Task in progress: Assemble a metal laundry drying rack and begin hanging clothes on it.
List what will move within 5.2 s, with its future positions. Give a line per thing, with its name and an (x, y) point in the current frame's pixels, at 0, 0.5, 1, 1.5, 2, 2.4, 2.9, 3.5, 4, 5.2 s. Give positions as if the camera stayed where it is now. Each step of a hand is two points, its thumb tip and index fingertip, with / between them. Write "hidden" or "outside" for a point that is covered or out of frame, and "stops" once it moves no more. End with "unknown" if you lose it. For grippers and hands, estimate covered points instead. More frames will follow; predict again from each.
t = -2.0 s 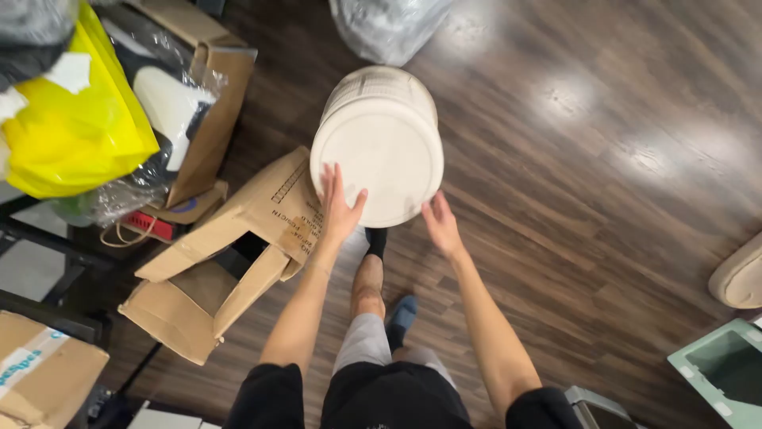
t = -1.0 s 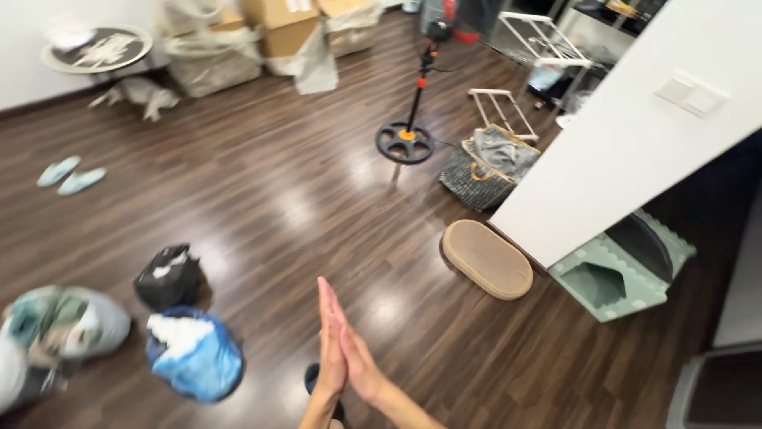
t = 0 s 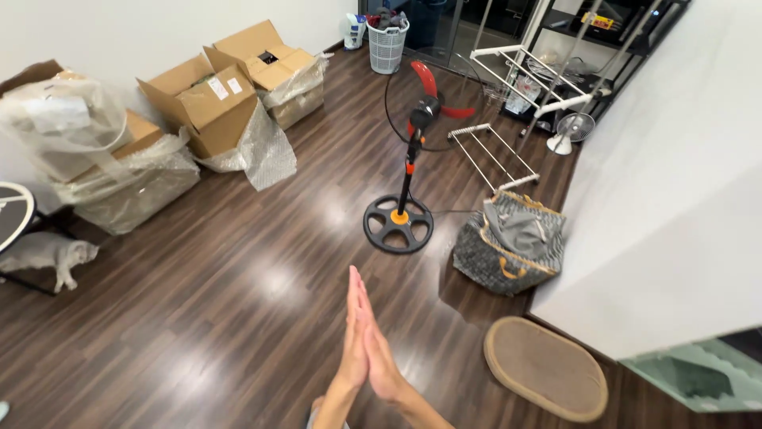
metal drying rack with white brackets: (522, 95) (522, 95) (522, 95) (522, 95) (522, 95) (522, 95) (532, 87) (514, 89) (503, 91) (496, 117)
left hand: (357, 312)/(352, 274) (312, 116)/(322, 108) (329, 36)/(336, 36) (372, 12)/(378, 13) outside outside outside (484, 11)/(490, 10) (487, 12)/(491, 16) (484, 30)/(487, 34)
right hand: (368, 325)/(362, 285) (321, 128)/(326, 116) (336, 42)/(341, 44) (387, 10)/(388, 14) (443, 10)/(446, 17) outside outside outside outside (483, 38)/(486, 39)

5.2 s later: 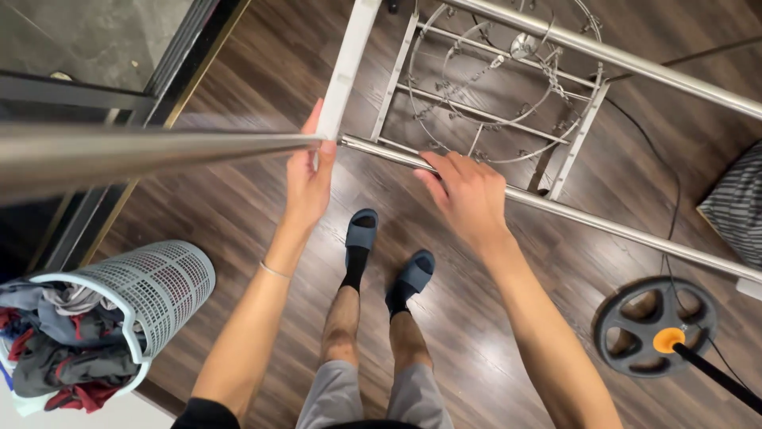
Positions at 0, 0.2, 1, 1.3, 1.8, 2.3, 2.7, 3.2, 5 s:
metal drying rack with white brackets: (524, 89) (522, 84) (540, 97) (547, 106) (553, 114) (590, 137) (653, 131) (675, 116) (593, 123)
left hand: (333, 141)/(319, 105) (340, 145)/(327, 106) (374, 159)/(359, 112) (390, 156)/(373, 113) (408, 162)/(385, 114) (419, 132)/(399, 120) (431, 142)/(420, 128) (450, 138)/(420, 107) (456, 153)/(421, 120)
right hand: (418, 173)/(426, 156) (423, 173)/(434, 155) (451, 174)/(461, 157) (462, 176)/(472, 159) (470, 175)/(481, 160) (495, 189)/(525, 152) outside outside outside

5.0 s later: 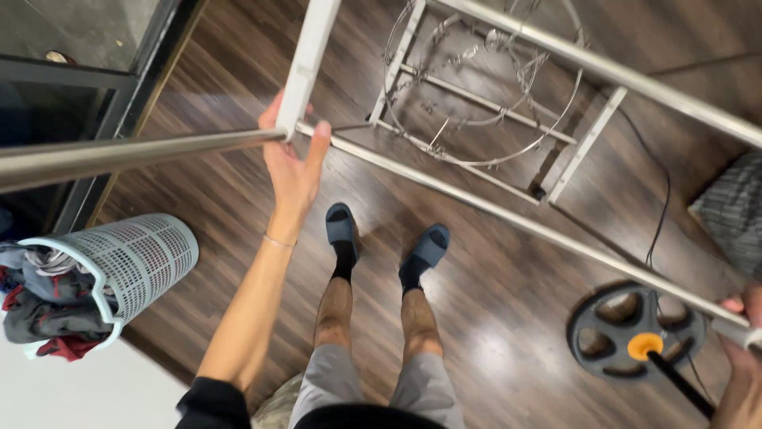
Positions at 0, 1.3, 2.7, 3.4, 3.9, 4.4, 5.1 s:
metal drying rack with white brackets: (512, 101) (517, 109) (533, 116) (558, 126) (579, 120) (657, 126) (657, 137)
left hand: (323, 126)/(286, 90) (369, 155)/(311, 106) (374, 169)/(350, 116) (392, 164)/(376, 113) (404, 181)/(392, 117) (431, 131)/(409, 96) (393, 122)/(389, 89)
right hand: outside (640, 343)/(636, 341) (422, 181)/(430, 159) (448, 184)/(455, 161) (459, 179)/(469, 155) (479, 185)/(501, 155) outside

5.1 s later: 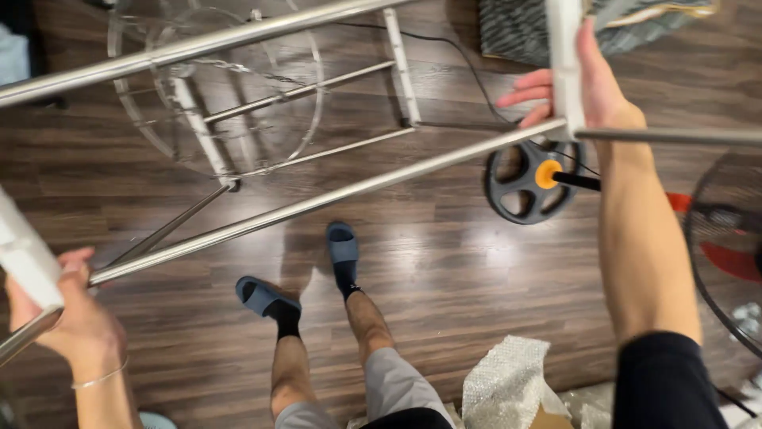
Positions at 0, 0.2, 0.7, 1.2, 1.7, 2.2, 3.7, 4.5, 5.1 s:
metal drying rack with white brackets: (286, 95) (296, 104) (315, 112) (308, 98) (310, 113) (316, 110) (345, 74) (348, 85) (386, 96)
left hand: (74, 265)/(35, 246) (62, 261)/(12, 234) (63, 232)/outside (21, 255)/outside outside outside outside/(59, 181) (37, 235)/(90, 197) (239, 297)/(261, 271)
right hand: (608, 25)/(529, 84) (592, 46)/(543, 105) (598, 66)/(558, 106) (589, 84)/(553, 122) (603, 94)/(527, 97) (589, 113)/(528, 110) (600, 127)/(533, 156) (553, 227)/(528, 216) outside

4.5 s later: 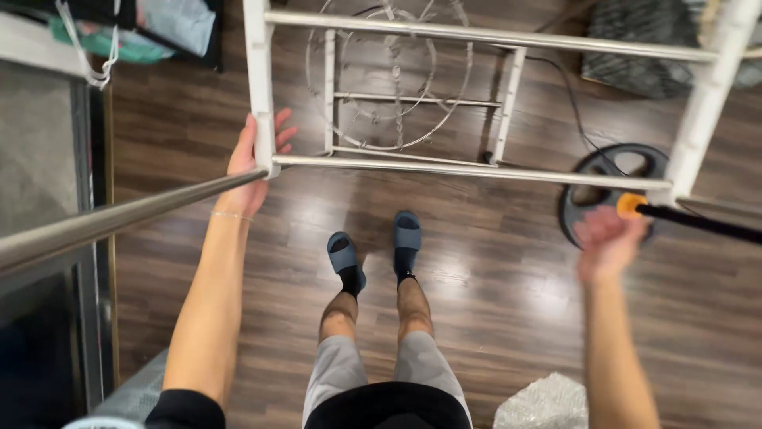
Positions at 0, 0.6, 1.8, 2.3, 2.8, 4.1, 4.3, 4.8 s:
metal drying rack with white brackets: (464, 66) (493, 82) (586, 259) (545, 216) (545, 216) (495, 230) (497, 230) (503, 227)
left hand: (248, 118)/(275, 106) (351, 213)/(366, 203) (316, 428)/(288, 336) (288, 249)/(322, 220) (338, 147)/(359, 135) (408, 208)/(408, 208) stops
right hand: (643, 221)/(615, 209) (393, 366)/(434, 322) outside/(483, 421) (357, 331)/(362, 316) (359, 270)/(359, 253) (406, 269)/(405, 238) (398, 270)/(397, 235) (401, 268)/(396, 235)

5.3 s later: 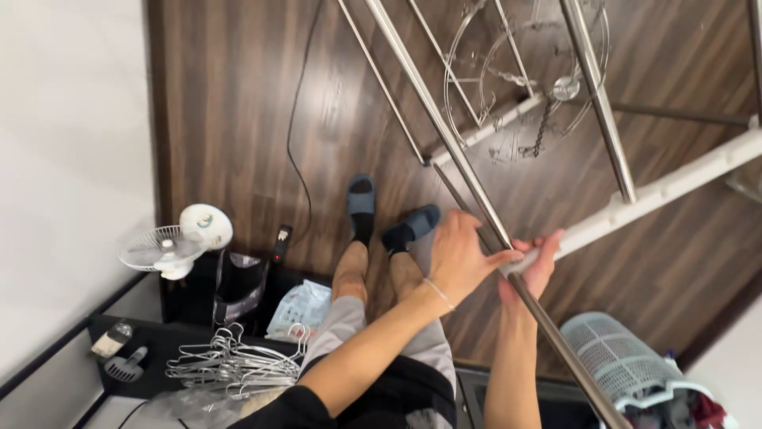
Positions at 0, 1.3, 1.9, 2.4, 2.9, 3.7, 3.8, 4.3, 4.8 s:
metal drying rack with white brackets: (554, 83) outside (492, 31) (514, 23) (529, 13) (546, 7) (545, 24) (558, 43) (558, 43)
left hand: (514, 252)/(481, 219) outside unknown
right hand: (562, 237)/(541, 241) (582, 244)/(550, 223) (629, 303)/(575, 250) (592, 287)/(546, 244) (600, 275)/(553, 231) (577, 309)/(542, 282) (576, 307)/(538, 271) (599, 323)/(561, 271) (607, 367)/(557, 318)

